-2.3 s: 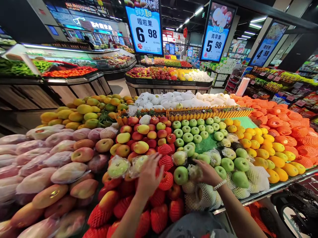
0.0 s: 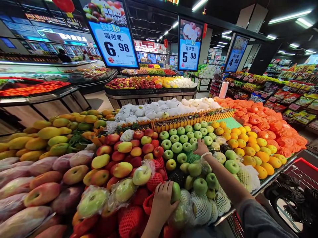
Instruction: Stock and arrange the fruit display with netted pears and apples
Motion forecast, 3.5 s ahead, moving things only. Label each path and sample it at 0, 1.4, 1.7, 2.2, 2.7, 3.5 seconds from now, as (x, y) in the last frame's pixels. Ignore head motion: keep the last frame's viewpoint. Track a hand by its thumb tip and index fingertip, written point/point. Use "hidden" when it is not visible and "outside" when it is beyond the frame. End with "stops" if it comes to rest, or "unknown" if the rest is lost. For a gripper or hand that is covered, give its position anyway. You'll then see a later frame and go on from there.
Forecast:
black foam net sleeve: (177, 177) hidden (174, 176) (183, 182) (170, 180) (133, 182)
pale green pear: hidden hidden hidden (191, 177) (180, 180) hidden
left hand: (173, 200)/(174, 183) (173, 201)/(173, 182) (178, 196)/(174, 185) (175, 180)/(180, 172) (168, 183)/(164, 171) (128, 184)/(121, 188)

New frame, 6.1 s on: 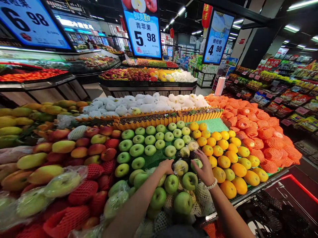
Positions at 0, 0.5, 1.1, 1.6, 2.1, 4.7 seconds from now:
black foam net sleeve: (179, 161) (169, 156) (171, 156) (168, 158) (175, 165) hidden
pale green pear: (181, 167) (169, 158) (168, 160) (173, 152) (182, 159) hidden
left hand: (174, 172)/(174, 162) (162, 157)/(164, 153) (163, 158)/(166, 153) (164, 154)/(164, 157) (170, 164)/(169, 158) (174, 166)/(174, 167)
right hand: (192, 161)/(193, 152) (163, 158)/(169, 151) (164, 160)/(168, 153) (172, 153)/(172, 149) (181, 155)/(180, 158) outside

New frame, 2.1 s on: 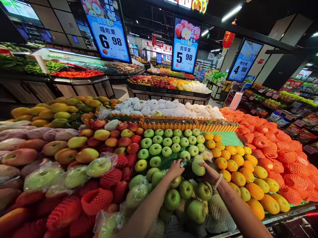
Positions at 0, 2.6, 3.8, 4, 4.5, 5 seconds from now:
black foam net sleeve: hidden (196, 172) (195, 165) (195, 164) (188, 164) (192, 163)
pale green pear: (199, 160) (199, 160) (198, 163) (198, 164) (189, 162) (201, 160)
left hand: (184, 168)/(183, 163) (188, 172)/(187, 173) (188, 170)/(189, 169) (191, 173)/(188, 156) (189, 171)/(187, 155) (187, 169)/(190, 164)
right hand: (199, 162)/(196, 164) outside unknown

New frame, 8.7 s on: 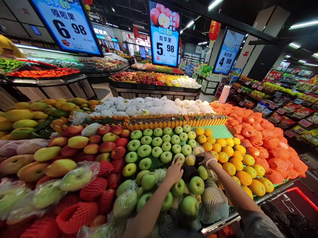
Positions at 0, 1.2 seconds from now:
black foam net sleeve: (200, 159) (186, 161)
left hand: (182, 169)/(183, 165) (181, 161)/(182, 161)
right hand: (198, 163)/(201, 155) (180, 178)/(184, 160)

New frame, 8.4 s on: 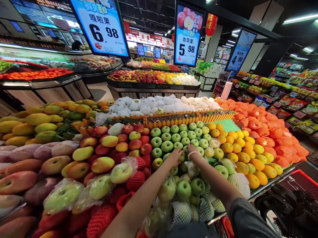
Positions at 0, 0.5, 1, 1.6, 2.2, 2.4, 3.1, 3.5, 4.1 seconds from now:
green apple in clear plastic wrap: (191, 169) (192, 169) (197, 170) (157, 171) stops
green apple: hidden hidden hidden (205, 172) (216, 167) (203, 174) (219, 171) (218, 171) hidden
green apple: (198, 186) (198, 186) (198, 186) (198, 186) (198, 186) (198, 186) (198, 186) (198, 185) (194, 174)
left hand: (179, 163)/(185, 152) (180, 162)/(186, 153) (195, 181)/(197, 165) (158, 177)/(156, 165) (156, 175)/(150, 169) (181, 188)/(184, 168) (186, 179)/(188, 164) (196, 198)/(200, 183) (196, 182)/(199, 165)
right hand: (184, 152)/(185, 147) (190, 166)/(191, 157) (198, 176)/(197, 163) (202, 178)/(204, 166) (212, 171)/(216, 162) (200, 180)/(202, 167) (214, 178)/(221, 167) (214, 172)/(219, 161) (204, 178)/(207, 166)

